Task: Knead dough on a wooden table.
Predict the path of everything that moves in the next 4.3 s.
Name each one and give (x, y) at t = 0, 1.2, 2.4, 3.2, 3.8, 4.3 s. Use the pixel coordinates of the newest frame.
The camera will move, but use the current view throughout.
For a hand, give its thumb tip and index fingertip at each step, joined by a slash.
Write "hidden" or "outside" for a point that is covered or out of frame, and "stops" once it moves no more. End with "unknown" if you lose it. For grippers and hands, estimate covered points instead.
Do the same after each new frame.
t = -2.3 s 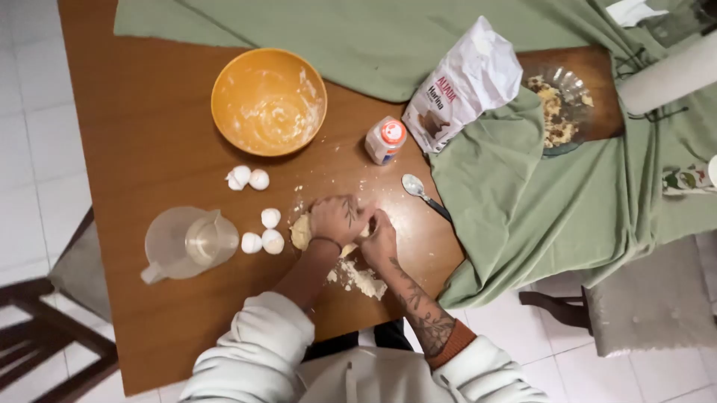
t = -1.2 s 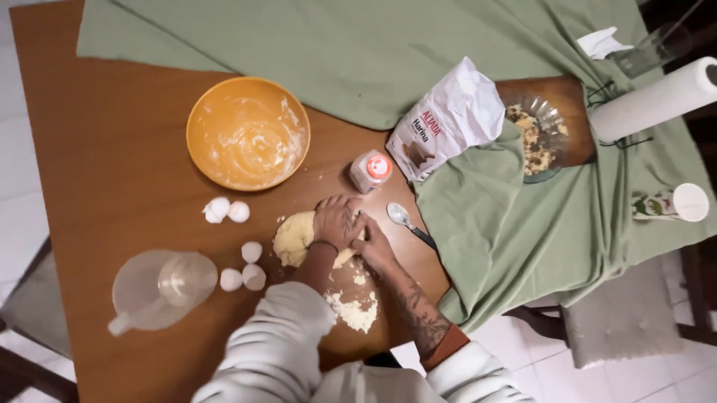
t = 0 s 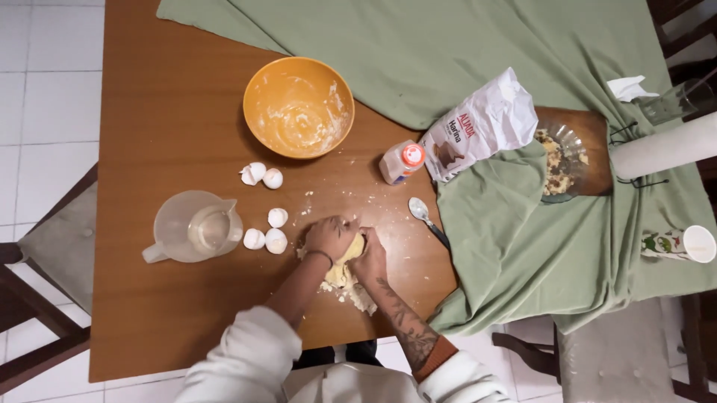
pale yellow dough: (339, 249) (324, 248) (353, 251) (338, 248) (335, 227) (346, 222)
left hand: (358, 221)/(345, 225) (348, 216)/(345, 211) (386, 212)/(376, 214) (358, 240)/(354, 229) (355, 222)/(353, 210) (360, 195)/(361, 171)
right hand: (349, 254)/(359, 232) (352, 209)/(345, 199) (366, 254)/(370, 228) (353, 222)/(354, 214) (341, 201)/(346, 190) (347, 179)/(355, 162)

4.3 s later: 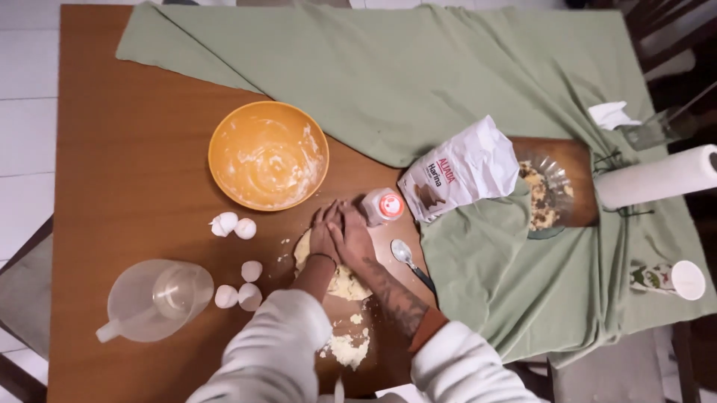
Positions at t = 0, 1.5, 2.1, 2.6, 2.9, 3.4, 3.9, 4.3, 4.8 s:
pale yellow dough: (334, 265) (321, 286) (322, 273) (332, 271) (324, 303) (317, 305) (325, 287) (325, 280) (322, 312)
left hand: (349, 232)/(349, 206) (329, 272)/(321, 254) (323, 227)/(310, 209) (332, 233)/(324, 219) (338, 271)/(332, 279) (336, 294)/(332, 277) (342, 260)/(338, 245) (349, 245)/(347, 227) (347, 305)/(356, 265)
right hand: (333, 225)/(342, 205) (332, 270)/(331, 262) (334, 219)/(337, 205) (341, 223)/(346, 236) (344, 270)/(346, 281) (345, 292)/(340, 279) (350, 255)/(346, 246) (354, 255)/(352, 251) (361, 274)/(359, 269)

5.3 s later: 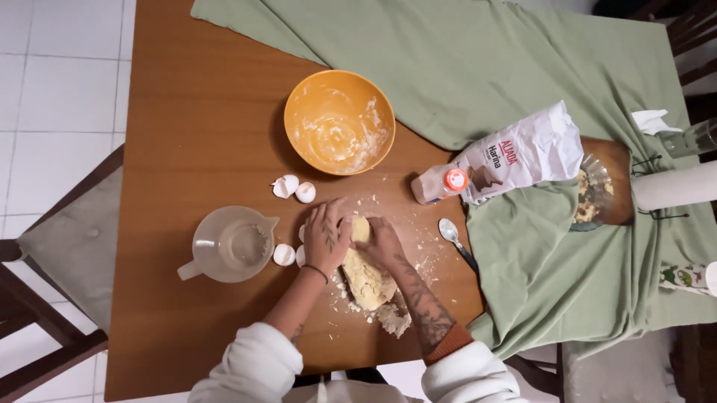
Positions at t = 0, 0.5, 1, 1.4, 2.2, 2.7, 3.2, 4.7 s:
pale yellow dough: (363, 266) (379, 271) (381, 295) (384, 294) (380, 264) (383, 260) (394, 285) (384, 253)
left hand: (349, 217)/(342, 199) (360, 234)/(365, 225) (353, 244)/(361, 240) (403, 286)/(398, 270) (376, 206)/(368, 187) (350, 210)/(349, 204) (358, 248)/(360, 249) (348, 257)/(336, 243)
right hand: (354, 243)/(366, 217) (391, 267)/(394, 238) (368, 269)/(374, 270) (364, 283)/(359, 266) (351, 228)/(348, 204) (360, 219)/(361, 220) (368, 280)/(374, 259) (346, 237)/(347, 201)

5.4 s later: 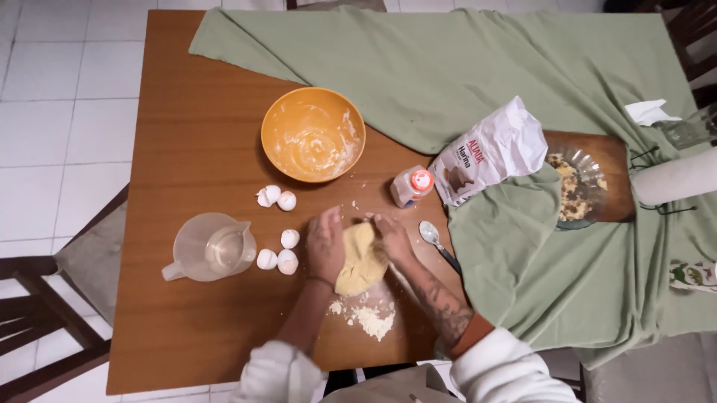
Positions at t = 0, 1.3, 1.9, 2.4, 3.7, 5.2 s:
pale yellow dough: (360, 259) (348, 226) (337, 251) (342, 244) (362, 255) (348, 256)
left hand: (335, 213)/(336, 209) (364, 184)/(359, 167) (369, 211)/(357, 217) (373, 237)/(371, 226) (351, 209)/(346, 223) (371, 211)/(354, 192)
right hand: (379, 216)/(370, 217) (367, 236)/(387, 226) (354, 262)/(368, 238) (385, 257)/(382, 237) (378, 237)/(388, 239) (401, 245)/(402, 241)

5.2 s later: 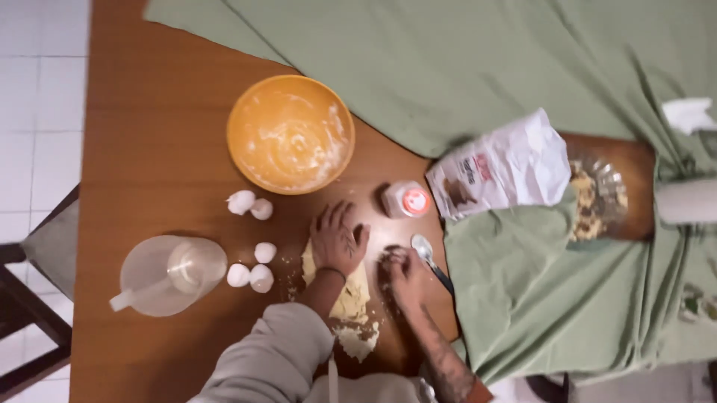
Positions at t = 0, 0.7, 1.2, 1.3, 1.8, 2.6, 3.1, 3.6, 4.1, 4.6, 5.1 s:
pale yellow dough: (339, 278) (345, 267) (330, 280) (331, 274) (338, 278) (336, 287) (340, 315) (344, 315) (336, 288) (342, 257) (346, 294)
left hand: (366, 230)/(349, 206) (337, 244)/(331, 226) (309, 251)/(299, 237) (318, 250)/(303, 234) (336, 243)/(321, 224) (320, 222)/(326, 230) (335, 275)/(342, 271) (355, 309)/(357, 287) (349, 277)/(350, 252) (344, 212)/(327, 191) (333, 254)/(337, 276)
right hand: (397, 264)/(398, 259) (365, 300)/(357, 272) (343, 254)/(345, 239) (343, 248)/(349, 233) (340, 240)/(344, 227) (330, 234)/(335, 246) (336, 296)/(337, 283) (338, 298)/(343, 280) (324, 271)/(325, 239) (324, 228)/(327, 200) (333, 272)/(343, 265)

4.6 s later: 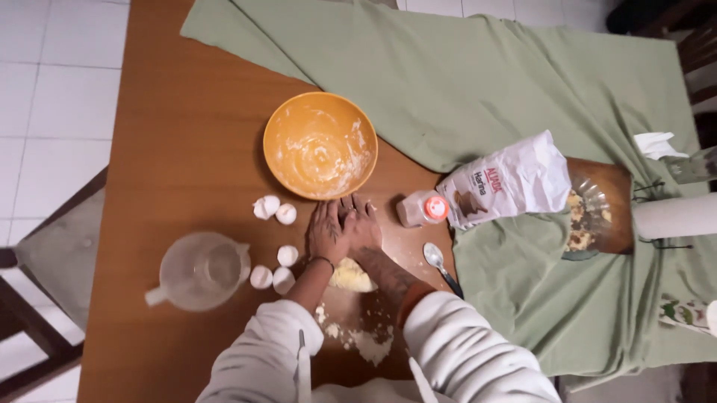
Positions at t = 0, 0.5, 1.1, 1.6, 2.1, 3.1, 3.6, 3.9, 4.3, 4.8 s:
pale yellow dough: (350, 260) (356, 296) (352, 285) (353, 248) (360, 273) (359, 258) (351, 255) (353, 274) (364, 269) (368, 278)
left hand: (354, 215)/(336, 196) (344, 256)/(344, 279) (345, 271)/(347, 250) (329, 204)/(323, 198) (358, 223)/(352, 234) (378, 235)/(369, 215) (382, 228)/(379, 206) (326, 261)/(326, 248) (329, 250)/(329, 247) (381, 247)/(380, 227)
right hand: (332, 232)/(335, 205) (344, 273)/(353, 267) (345, 274)/(348, 253) (339, 202)/(347, 187) (371, 240)/(368, 246) (388, 247)/(391, 229) (368, 259)/(381, 256) (375, 286)/(376, 295) (388, 274)/(382, 286) (391, 271)/(396, 275)

